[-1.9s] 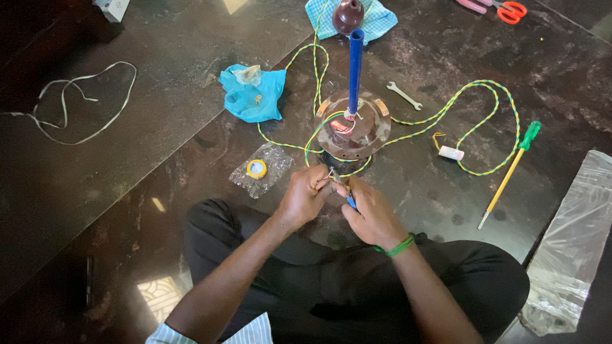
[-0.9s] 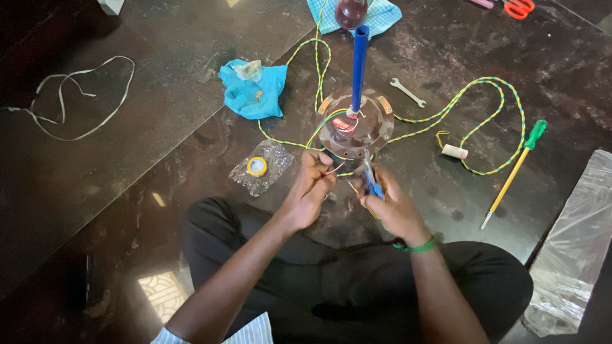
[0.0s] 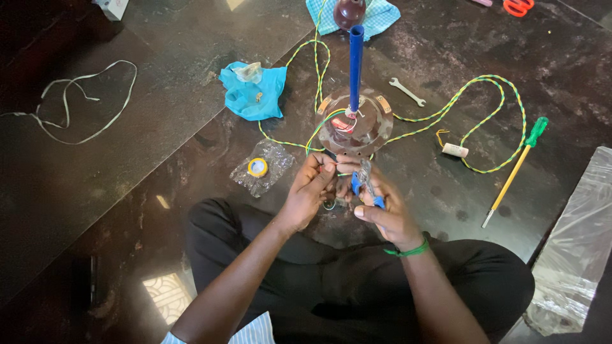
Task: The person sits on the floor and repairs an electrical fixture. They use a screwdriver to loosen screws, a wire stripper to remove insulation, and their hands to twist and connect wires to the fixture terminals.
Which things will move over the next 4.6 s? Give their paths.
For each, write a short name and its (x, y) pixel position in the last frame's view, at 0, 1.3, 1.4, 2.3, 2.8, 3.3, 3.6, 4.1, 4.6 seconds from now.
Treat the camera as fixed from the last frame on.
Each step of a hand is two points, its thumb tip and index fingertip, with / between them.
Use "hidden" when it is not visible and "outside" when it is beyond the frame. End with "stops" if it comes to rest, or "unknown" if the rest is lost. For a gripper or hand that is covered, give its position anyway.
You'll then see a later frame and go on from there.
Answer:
blue-handled wire stripper: (366, 185) (359, 191) (359, 191) (358, 192) (358, 192) (351, 192) stops
left hand: (328, 165)/(334, 168) (337, 169)/(341, 166) (337, 169)/(342, 165) (340, 170)/(344, 166) (347, 176)/(342, 166) (341, 182)/(341, 172) (340, 184)/(334, 177) (339, 184)/(337, 176) (337, 188)/(327, 185)
right hand: (358, 215)/(343, 167) (356, 201)/(361, 163) (355, 201)/(361, 162) (356, 200)/(364, 168) (357, 197)/(364, 174) (349, 204)/(354, 182) (350, 204)/(349, 180) (349, 205)/(352, 183) (349, 205)/(338, 184)

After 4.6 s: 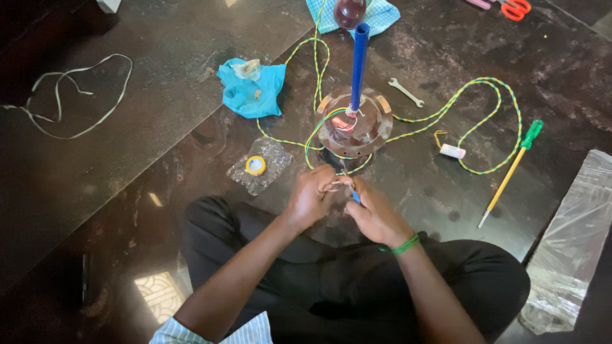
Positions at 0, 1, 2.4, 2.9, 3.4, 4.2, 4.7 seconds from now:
blue-handled wire stripper: (353, 189) (387, 220) (389, 213) stops
silver capacitor with red leads: hidden hidden (384, 104) (375, 106) (373, 102) (369, 103) (368, 104)
bundle of coloured motor lead wires: (307, 146) (309, 145) (349, 110) (350, 113) (348, 114) (350, 115) (352, 119)
left hand: (337, 186)/(327, 183) (327, 174)/(336, 180) (363, 114)/(356, 86) (369, 113)/(366, 98) (362, 115)/(361, 95) (364, 116)/(364, 92) (368, 116)/(363, 93)
right hand: (349, 203)/(338, 182) (371, 212)/(391, 181) (389, 114)/(396, 105) (381, 112)/(386, 103) (377, 112)/(385, 104) (370, 104)/(374, 105) (371, 105)/(373, 104)

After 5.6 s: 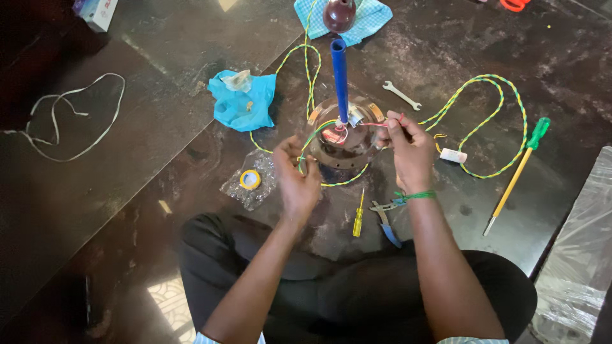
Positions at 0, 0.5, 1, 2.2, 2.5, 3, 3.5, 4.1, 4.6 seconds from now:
bundle of coloured motor lead wires: (306, 145) (299, 151) (299, 151) (301, 146) (306, 139) (308, 140) (310, 136) (310, 136) (322, 129)
left hand: (310, 157)/(294, 138) (357, 157)/(357, 151) (363, 149)/(361, 143) (336, 151)/(335, 146) (336, 149)/(334, 143) (332, 144)/(335, 140) (332, 143)/(334, 141) (333, 143)/(335, 137) (330, 146)/(336, 133)
right hand: (391, 122)/(388, 115) (387, 136)/(391, 132) (370, 154)/(369, 147) (369, 148)/(356, 138) (346, 145)/(345, 133) (343, 148)/(342, 136) (344, 149)/(344, 139) (344, 148)/(344, 139) (349, 145)/(348, 140)

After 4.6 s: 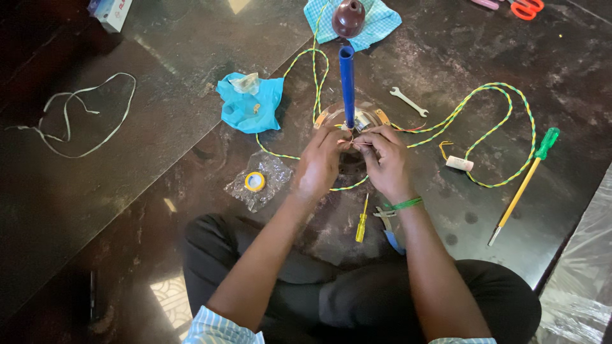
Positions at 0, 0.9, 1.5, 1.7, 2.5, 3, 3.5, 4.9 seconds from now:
left hand: (341, 145)/(348, 131) (340, 154)/(348, 137) (338, 153)/(347, 137) (339, 153)/(349, 137) (348, 150)/(348, 143) (351, 146)/(350, 152) (340, 142)/(340, 130) (345, 147)/(346, 147)

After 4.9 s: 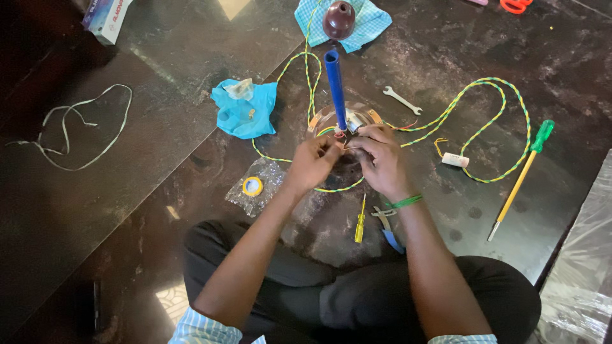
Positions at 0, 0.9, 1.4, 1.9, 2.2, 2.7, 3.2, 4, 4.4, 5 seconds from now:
left hand: (338, 150)/(338, 150) (341, 147)/(340, 150) (335, 152)/(339, 134) (341, 157)/(342, 142) (342, 156)/(341, 145) (334, 150)/(338, 143) (341, 158)/(342, 145) (329, 145)/(328, 136) (342, 158)/(343, 148) (334, 146)/(338, 151)

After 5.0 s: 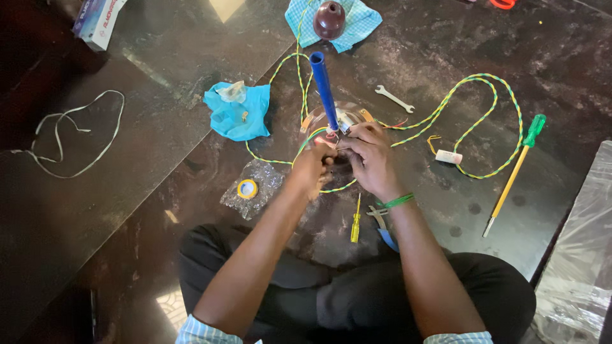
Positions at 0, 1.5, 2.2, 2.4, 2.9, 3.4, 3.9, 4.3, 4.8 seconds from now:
bundle of coloured motor lead wires: (312, 137) (321, 132) (318, 134) (314, 134) (314, 136) (314, 136) (329, 141) (336, 143) (338, 143)
left hand: (329, 149)/(333, 154) (326, 156)/(324, 143) (335, 154)/(335, 149) (333, 153)/(331, 154) (332, 155)/(333, 162) (328, 157)/(329, 160) (329, 121)/(330, 105) (337, 121)/(331, 105) (339, 143)/(335, 111)
right hand: (349, 153)/(343, 144) (351, 152)/(347, 145) (348, 153)/(344, 145) (345, 155)/(341, 145) (343, 165)/(340, 152) (343, 159)/(339, 150) (342, 155)/(340, 145) (356, 142)/(356, 136) (360, 135)/(361, 129)

